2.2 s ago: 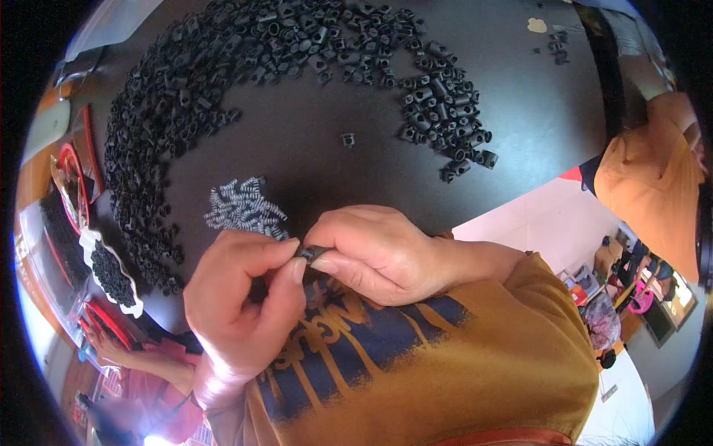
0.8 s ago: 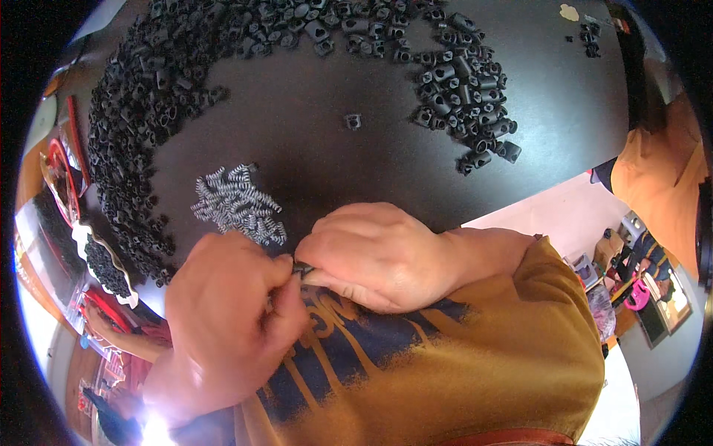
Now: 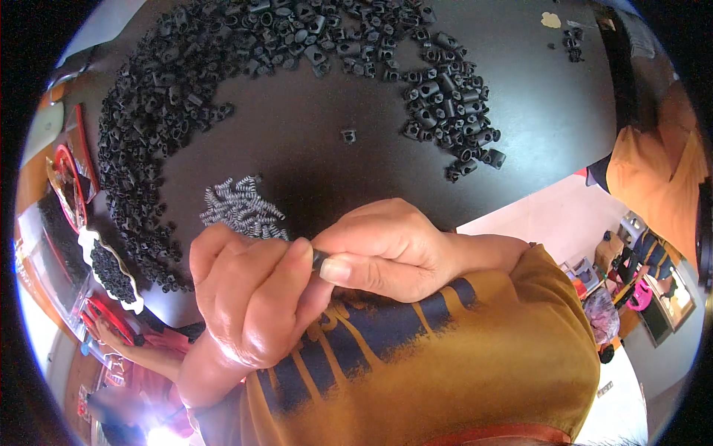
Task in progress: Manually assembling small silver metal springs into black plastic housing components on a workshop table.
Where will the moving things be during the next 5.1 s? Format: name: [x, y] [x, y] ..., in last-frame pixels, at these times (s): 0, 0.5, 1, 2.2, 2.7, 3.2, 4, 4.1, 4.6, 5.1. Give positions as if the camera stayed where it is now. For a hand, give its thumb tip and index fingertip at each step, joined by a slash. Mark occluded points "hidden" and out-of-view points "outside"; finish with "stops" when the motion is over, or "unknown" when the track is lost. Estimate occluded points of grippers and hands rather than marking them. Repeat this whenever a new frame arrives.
black plastic cord lock: [317, 261] [285, 220] hidden hidden hidden hidden hidden hidden hidden hidden
left hand: [312, 264]/[301, 248] [290, 234]/[273, 213] unknown
right hand: [328, 278]/[333, 280] [331, 267]/[308, 261] [329, 277]/[300, 271] [341, 263]/[311, 257] [341, 267]/[311, 259] [341, 265]/[311, 262] [356, 253]/[341, 237] [350, 257]/[336, 245] [342, 274]/[324, 258] [346, 276]/[322, 260]

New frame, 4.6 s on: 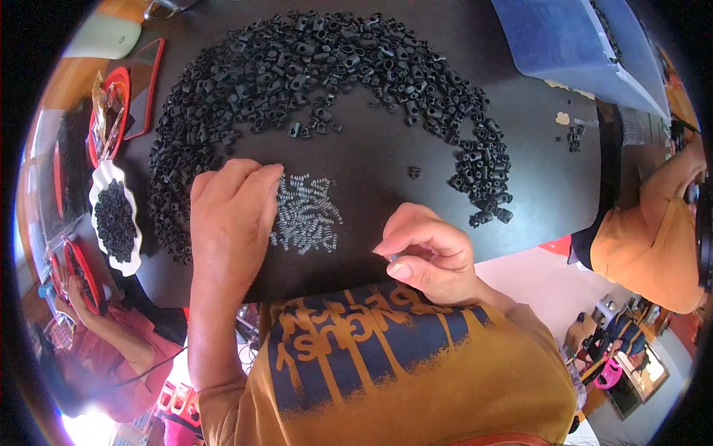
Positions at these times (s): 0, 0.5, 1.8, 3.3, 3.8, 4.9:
black plastic plunger: [394, 258] [399, 257] hidden [398, 243] [403, 241] [387, 268]
small silver spring: hidden hidden [358, 244] [389, 249] [391, 248] [382, 267]
left hand: [269, 188]/[276, 170] [277, 189]/[281, 178] [336, 251]/[343, 235] [370, 249]/[388, 237] [377, 255]/[380, 238] [380, 265]/[405, 241]
right hand: [388, 274]/[381, 254] [392, 274]/[384, 252] [410, 246]/[397, 232] [409, 243]/[392, 235] [414, 245]/[396, 237] [399, 281]/[375, 279]

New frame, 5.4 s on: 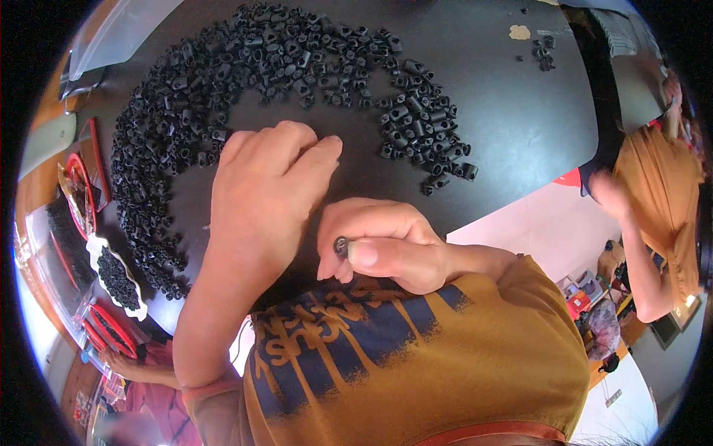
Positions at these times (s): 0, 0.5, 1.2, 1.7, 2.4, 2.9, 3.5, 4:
black plastic housing: [319, 196] [306, 244] [303, 267] [305, 263] [311, 258] [317, 258] [289, 25] hidden
black plastic plunger: [342, 246] [336, 252] [317, 268] [316, 263] [318, 256] [322, 260] [288, 38] hidden
left hand: [319, 170]/[328, 146] [292, 253]/[296, 236] [292, 272]/[290, 263] [291, 271]/[287, 261] [305, 275]/[297, 242] [313, 262]/[306, 232] [277, 69]/outside [290, 56]/[302, 7]
right hand: [355, 248]/[334, 280] [347, 259]/[329, 273] [317, 281]/[325, 275] [314, 280]/[323, 269] [322, 272]/[321, 270] [332, 265]/[336, 274] [338, 254]/[309, 269] [323, 289]/[326, 291]

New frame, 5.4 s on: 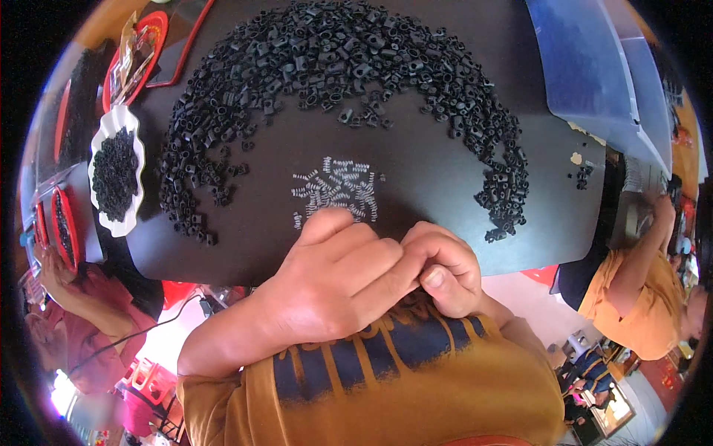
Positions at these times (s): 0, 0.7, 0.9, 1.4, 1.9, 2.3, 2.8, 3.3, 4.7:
black plastic plunger: hidden [432, 245] [427, 245] [423, 249] [418, 253] [429, 254] [414, 257] [418, 255] [402, 257]
black plastic housing: hidden hidden hidden hidden hidden hidden hidden [353, 120] [402, 255]
left hand: [390, 284]/[415, 254] [285, 188]/[292, 168] [286, 183]/[291, 170] [392, 253]/[413, 245] [385, 254]/[407, 247] [389, 269]/[428, 255] [365, 216]/[382, 194] [349, 127]/[355, 110] [383, 252]/[401, 243]
right hand: [418, 275]/[403, 263] [437, 253]/[414, 230] [438, 250]/[429, 220] [431, 254]/[428, 238] [421, 260]/[422, 244] [433, 257]/[422, 243] [415, 270]/[394, 263] [425, 257]/[397, 265] [401, 269]/[397, 260]

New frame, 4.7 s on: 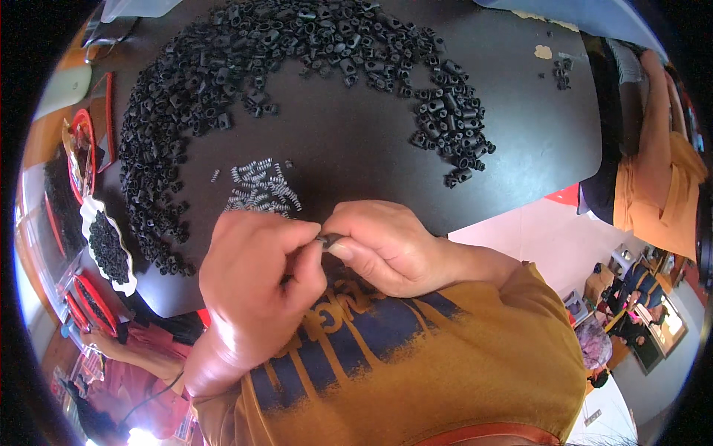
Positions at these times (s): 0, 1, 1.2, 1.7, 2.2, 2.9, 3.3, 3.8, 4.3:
black plastic plunger: [333, 240] [333, 236] [327, 243] [332, 243] [323, 243] [305, 271] [314, 242] [320, 214] hidden
black plastic housing: [323, 241] [325, 238] [319, 243] [327, 245] [318, 245] [301, 270] [310, 240] [313, 205] hidden
left hand: [307, 243]/[310, 232] [314, 241]/[316, 231] [302, 250]/[300, 239] [312, 256]/[308, 251] [316, 264]/[318, 247] [289, 285]/[305, 263] [316, 261]/[306, 221] [310, 224]/[311, 188] unknown
right hand: [333, 254]/[331, 245] [333, 255]/[332, 239] [329, 259]/[322, 246] [331, 264]/[327, 249] [327, 259]/[320, 242] [316, 289]/[319, 268] [333, 261]/[327, 253] [348, 251]/[323, 249] [338, 262]/[311, 250]

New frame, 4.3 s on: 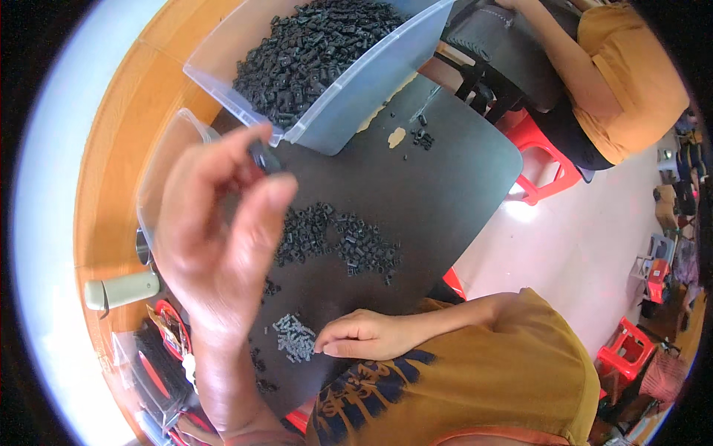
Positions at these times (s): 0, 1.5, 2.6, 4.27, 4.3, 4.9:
black plastic plunger: [270, 164] [326, 245] hidden hidden hidden hidden
black plastic housing: [263, 156] [320, 241] hidden hidden hidden hidden
left hand: [285, 179]/[254, 134] [335, 246]/[313, 202] [259, 317]/[251, 305] [289, 345]/[276, 337] [276, 338]/[263, 331] [251, 329]/[245, 319]
right hand: [330, 354]/[321, 353] [334, 352]/[326, 353] [337, 341]/[328, 344] [336, 357]/[331, 352] [336, 357]/[332, 352] [338, 348]/[333, 348]

